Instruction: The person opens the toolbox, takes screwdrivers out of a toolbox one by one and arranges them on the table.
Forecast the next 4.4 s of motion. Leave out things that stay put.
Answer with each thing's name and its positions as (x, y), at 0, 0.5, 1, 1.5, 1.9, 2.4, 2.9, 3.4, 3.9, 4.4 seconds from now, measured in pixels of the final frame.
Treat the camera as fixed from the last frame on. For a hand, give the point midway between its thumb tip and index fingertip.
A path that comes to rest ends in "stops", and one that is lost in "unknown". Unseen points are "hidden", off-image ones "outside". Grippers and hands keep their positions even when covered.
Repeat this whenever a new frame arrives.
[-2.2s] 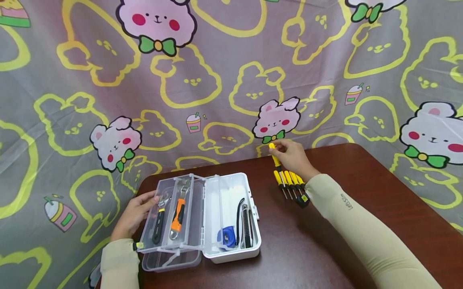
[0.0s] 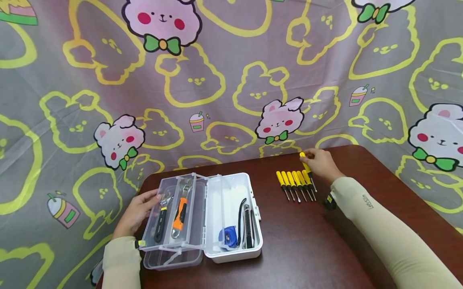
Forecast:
yellow and black screwdriver: (308, 171) (313, 174) (315, 176) (315, 179) (316, 181) stops
right hand: (301, 156) (305, 159) (308, 161) (309, 165) (309, 167) (310, 169) stops

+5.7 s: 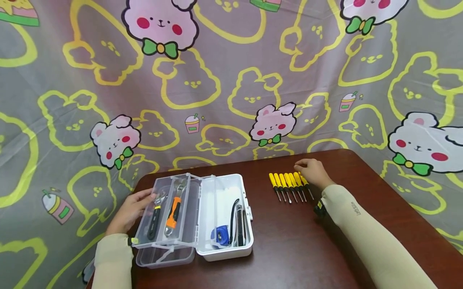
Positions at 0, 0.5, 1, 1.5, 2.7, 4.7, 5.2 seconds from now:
left hand: (153, 192) (153, 192) (153, 192) (154, 192) (144, 201) unknown
right hand: (294, 166) (277, 168) (258, 177) (245, 185) (241, 197) stops

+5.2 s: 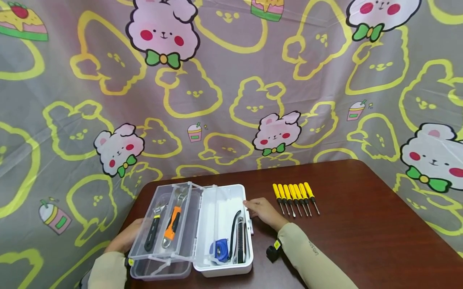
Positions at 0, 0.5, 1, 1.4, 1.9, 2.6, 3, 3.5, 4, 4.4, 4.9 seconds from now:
white toolbox with clear lid: (197, 230) (196, 230) (196, 229) (195, 229) (196, 227) (199, 225) (201, 223) (207, 223) (212, 223) (214, 223) (217, 223)

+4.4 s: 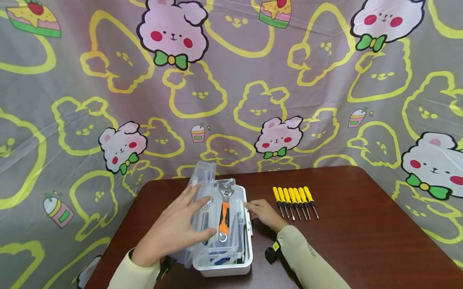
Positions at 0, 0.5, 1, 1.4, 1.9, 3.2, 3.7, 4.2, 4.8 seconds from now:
left hand: (213, 215) (225, 224) (238, 228) (243, 232) (249, 237) (250, 242) (246, 240) unknown
right hand: (244, 210) (244, 210) (246, 211) (247, 209) (253, 214) (252, 210) (249, 211) (249, 214) (249, 215)

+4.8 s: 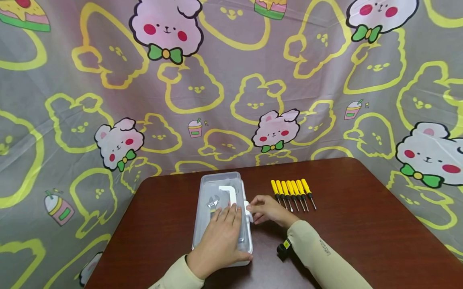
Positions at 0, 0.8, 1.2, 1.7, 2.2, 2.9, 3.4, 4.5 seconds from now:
right hand: (248, 209) (246, 211) (246, 211) (245, 211) (246, 196) (228, 168) (227, 174) (235, 173)

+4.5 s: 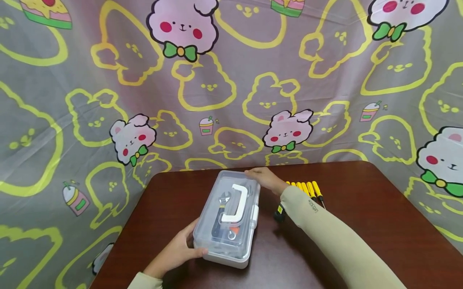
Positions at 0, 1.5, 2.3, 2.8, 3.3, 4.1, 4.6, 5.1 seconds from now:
white toolbox with clear lid: (228, 218) (229, 217) (230, 216) (230, 213) (230, 211) (231, 207) (232, 206) (234, 204)
left hand: (206, 230) (203, 236) (198, 229) (194, 222) (191, 215) (191, 202) (192, 197) (195, 191)
right hand: (245, 173) (239, 174) (246, 176) (251, 176) (254, 177) (260, 178) (263, 181) (266, 182)

